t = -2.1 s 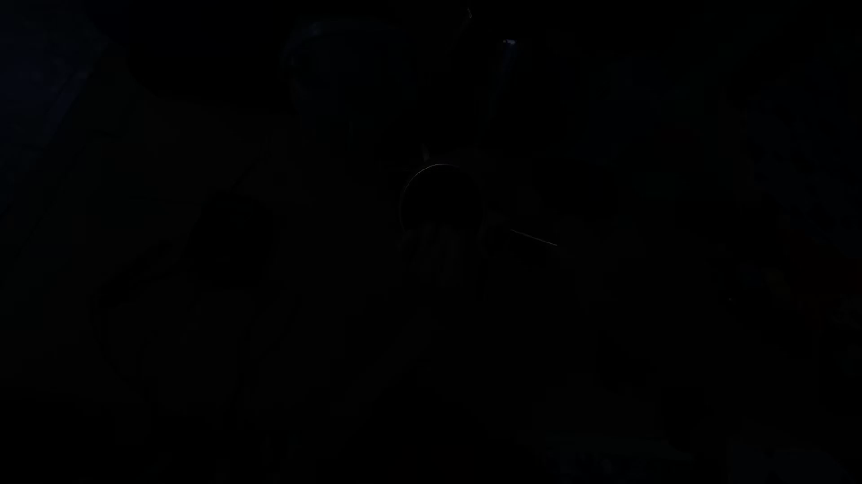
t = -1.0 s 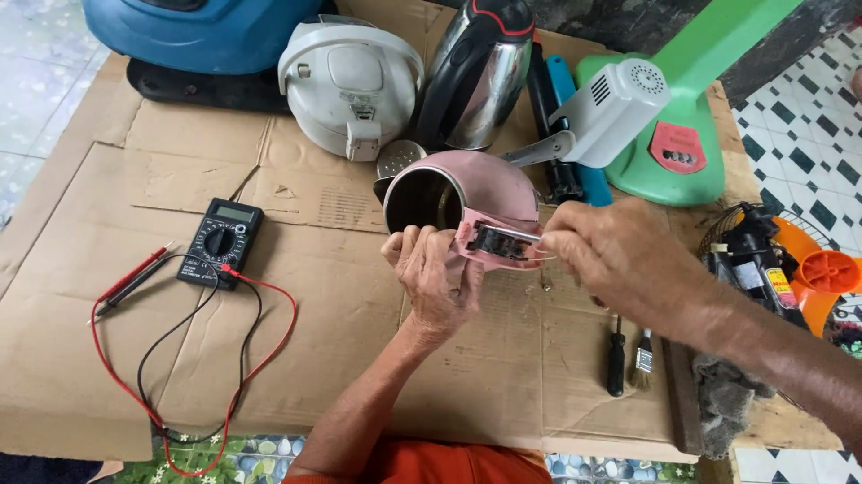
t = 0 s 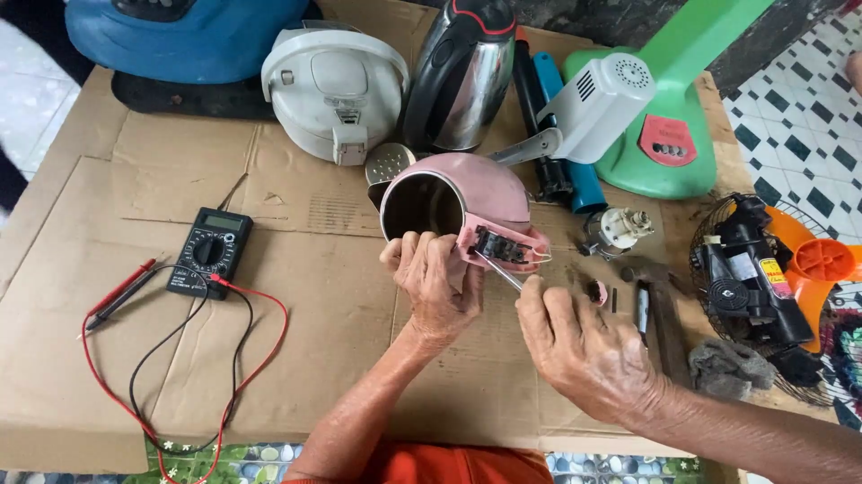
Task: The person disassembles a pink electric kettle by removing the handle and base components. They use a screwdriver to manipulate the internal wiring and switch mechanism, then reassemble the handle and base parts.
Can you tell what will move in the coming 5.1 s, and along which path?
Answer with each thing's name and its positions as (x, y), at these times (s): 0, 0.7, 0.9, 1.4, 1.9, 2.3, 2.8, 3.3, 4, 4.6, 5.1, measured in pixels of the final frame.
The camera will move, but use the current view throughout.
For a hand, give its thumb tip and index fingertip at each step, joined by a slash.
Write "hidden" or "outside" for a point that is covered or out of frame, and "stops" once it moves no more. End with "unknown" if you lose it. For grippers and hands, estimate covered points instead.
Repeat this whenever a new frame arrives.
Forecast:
slim metal screwdriver: (509, 278) (502, 276) (505, 276) (510, 274) (500, 273) (518, 272) (501, 269) (523, 275) (505, 267) (532, 253) (528, 239)
right hand: (553, 292)/(540, 269) (524, 300)/(525, 270) (531, 292)/(532, 275) (524, 282)/(527, 273) (545, 288)/(526, 262) (523, 281)/(530, 255) (530, 290)/(527, 266) (530, 284)/(530, 262) (530, 271)/(539, 278) (565, 258)/(571, 247) (577, 246)/(553, 230)

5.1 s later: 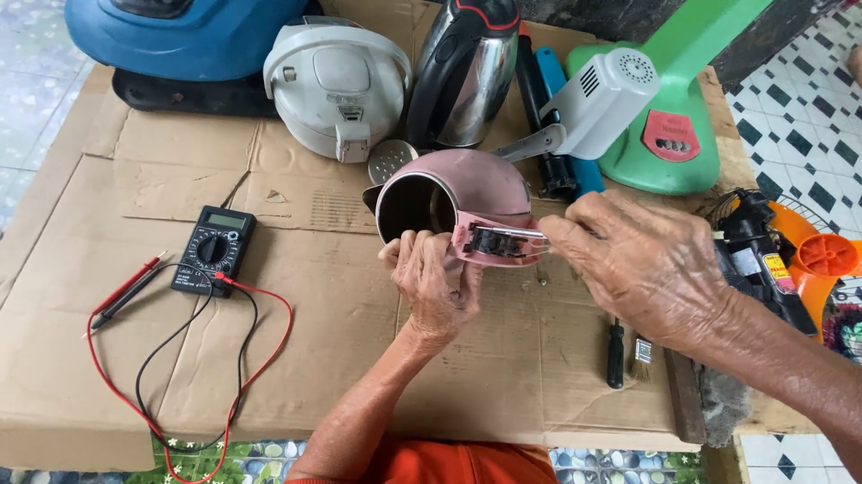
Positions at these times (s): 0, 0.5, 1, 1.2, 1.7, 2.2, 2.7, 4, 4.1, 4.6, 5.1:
pink electric kettle body: (455, 203) (454, 206) (437, 203) (418, 219) (439, 235) (472, 276) (460, 275) (454, 281) stops
slim metal screwdriver: (529, 235) (514, 245) (507, 238) (556, 210) (520, 296) hidden hidden hidden hidden hidden (534, 333)
left hand: (475, 249)/(458, 246) (476, 250)/(458, 249) (437, 244)/(424, 242) (384, 233)/(371, 239) (389, 208)/(371, 216) (424, 241)/(406, 246) (382, 229)/(392, 228) (407, 267)/(377, 226) (406, 269)/(376, 227) (411, 264)/(377, 214) (409, 270)/(374, 217)
right hand: (578, 242)/(555, 226) (563, 239)/(538, 228) (535, 238)/(537, 240) (581, 225)/(573, 226) (524, 304)/(537, 300) (510, 313)/(534, 247) (503, 301)/(518, 257) (497, 316)/(510, 261) (496, 317)/(507, 262) (495, 318)/(504, 264) (578, 263)/(571, 215)

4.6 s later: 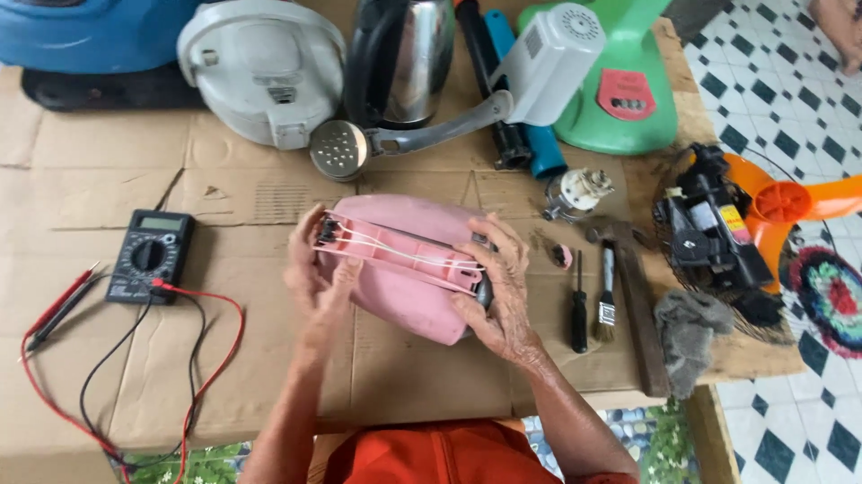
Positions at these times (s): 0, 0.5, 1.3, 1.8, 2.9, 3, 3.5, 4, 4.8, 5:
pink electric kettle body: (401, 266) (408, 268) (409, 275) (424, 273) (398, 280) (373, 279) (365, 276) (382, 274) (367, 271) (368, 265)
grey kettle handle cover with lid: (415, 138) (415, 138) (414, 143) (326, 169) (279, 226) (281, 224) (401, 236) (451, 238) (436, 267) (444, 257)
left hand: (358, 257)/(317, 207) (359, 263)/(317, 210) (363, 275)/(319, 223) (383, 273)/(357, 251) (414, 272)/(362, 230) (407, 273)/(356, 230) (453, 268)/(441, 234) (457, 284)/(442, 250) (449, 274)/(420, 261) (445, 268)/(405, 242)
right hand: (448, 302)/(454, 245) (532, 235)/(522, 186) (427, 157)/(432, 131) (430, 96)/(393, 72) (377, 220)/(359, 174) (377, 229)/(358, 175) (469, 239)/(465, 194) (502, 249)/(501, 208) (519, 274)/(512, 220) (529, 260)/(515, 220)

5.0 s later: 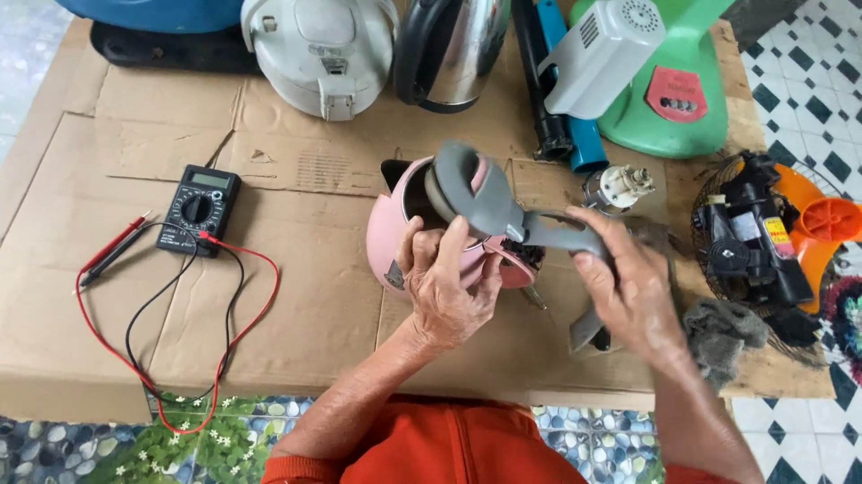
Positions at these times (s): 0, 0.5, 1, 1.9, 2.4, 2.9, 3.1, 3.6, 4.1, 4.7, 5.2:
pink electric kettle body: (424, 238) (423, 239) (422, 241) (441, 244) (443, 243) (452, 238) (431, 225) (414, 231) (412, 218) (416, 229) (424, 236)
grey kettle handle cover with lid: (536, 229) (502, 219) (488, 219) (482, 217) (486, 227) (492, 233) (494, 234) (417, 182) (398, 181) (422, 194) (472, 183)
small pink and black switch button: (596, 254) (596, 254) (596, 254) (596, 254) (596, 254) (596, 254) (596, 254) (596, 254) (563, 244) (517, 229) (638, 212)
left hand: (499, 250)/(465, 219) (499, 253)/(461, 207) (493, 253)/(463, 212) (445, 231)/(446, 174) (459, 237)/(455, 174) (493, 231)/(496, 218) (516, 267)/(525, 196) (406, 190)/(395, 137) (397, 198)/(356, 129) (419, 204)/(385, 139) (436, 204)/(425, 143)
right hand: (582, 252)/(572, 210) (514, 265)/(508, 185) (492, 256)/(488, 198) (492, 257)/(480, 209) (499, 270)/(516, 215) (509, 290)/(542, 242) (508, 286)/(532, 230) (471, 244)/(456, 166) (607, 259)/(610, 249) (493, 250)/(495, 199) (576, 235)/(574, 187)

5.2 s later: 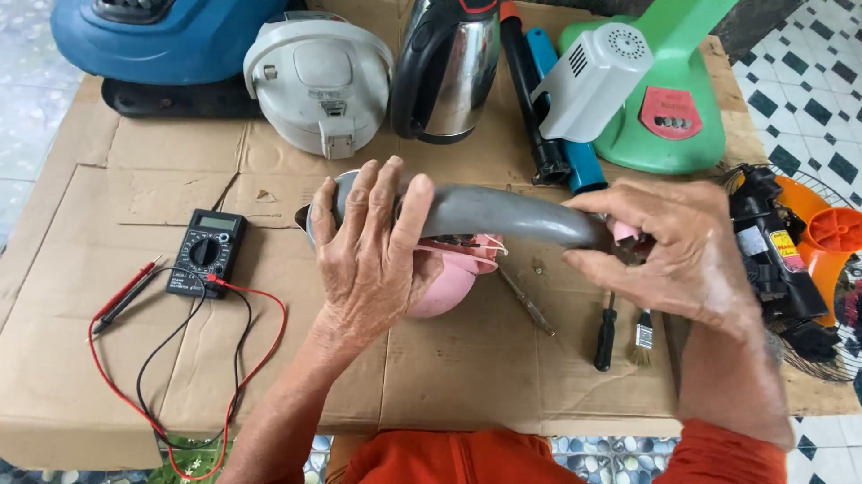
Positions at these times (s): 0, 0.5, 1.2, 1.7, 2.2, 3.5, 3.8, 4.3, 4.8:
pink electric kettle body: (424, 262) (430, 259) (428, 251) (434, 247) (438, 244) (442, 231) (446, 229) (447, 237) (448, 244)
grey kettle handle cover with lid: (467, 211) (470, 200) (469, 196) (461, 177) (463, 171) (482, 169) (488, 153) (490, 162) (486, 168)
small pink and black switch button: (628, 233) (630, 214) (604, 220) (519, 251) (503, 252) (491, 227) (510, 221) (515, 223) (516, 215)
left hand: (435, 231)/(420, 176) (437, 214)/(429, 223) (438, 211)/(448, 186) (437, 207)/(434, 190) (437, 201)/(433, 189) (459, 193)/(459, 187) (466, 182)/(462, 177) (465, 190)/(467, 177) (459, 200)/(457, 185)
right hand: (571, 256)/(565, 211) (578, 250)/(570, 202) (593, 254)/(598, 176) (512, 285)/(510, 244) (520, 269)/(484, 255) (522, 235)/(489, 251) (537, 225)/(503, 237) (525, 241)/(506, 221) (508, 253)/(521, 212)

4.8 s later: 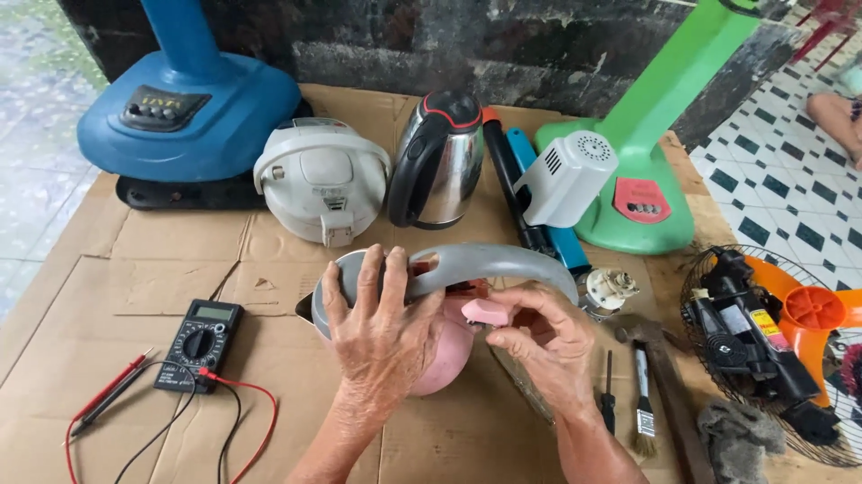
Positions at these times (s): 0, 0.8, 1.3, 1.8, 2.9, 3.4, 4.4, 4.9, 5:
grey kettle handle cover with lid: (458, 262) (462, 262) (455, 257) (449, 256) (453, 254) (455, 254) (454, 251) (445, 249) (444, 249)
small pink and black switch button: (485, 313) (484, 295) hidden hidden hidden hidden (457, 276) (445, 276) (442, 274)
left hand: (435, 292)/(432, 279) (441, 289)/(440, 276) (435, 286)/(434, 273) (431, 289)/(424, 287) (442, 290)/(416, 264) (441, 291)/(409, 249) (440, 285)/(414, 240) stops
right hand: (484, 342)/(494, 302) (479, 309)/(487, 287) (468, 286)/(476, 261) (452, 264)/(464, 249) (446, 283)/(459, 257) (475, 276)/(470, 256) (452, 281)/(468, 280) (454, 277)/(459, 263) (456, 280)/(462, 249)

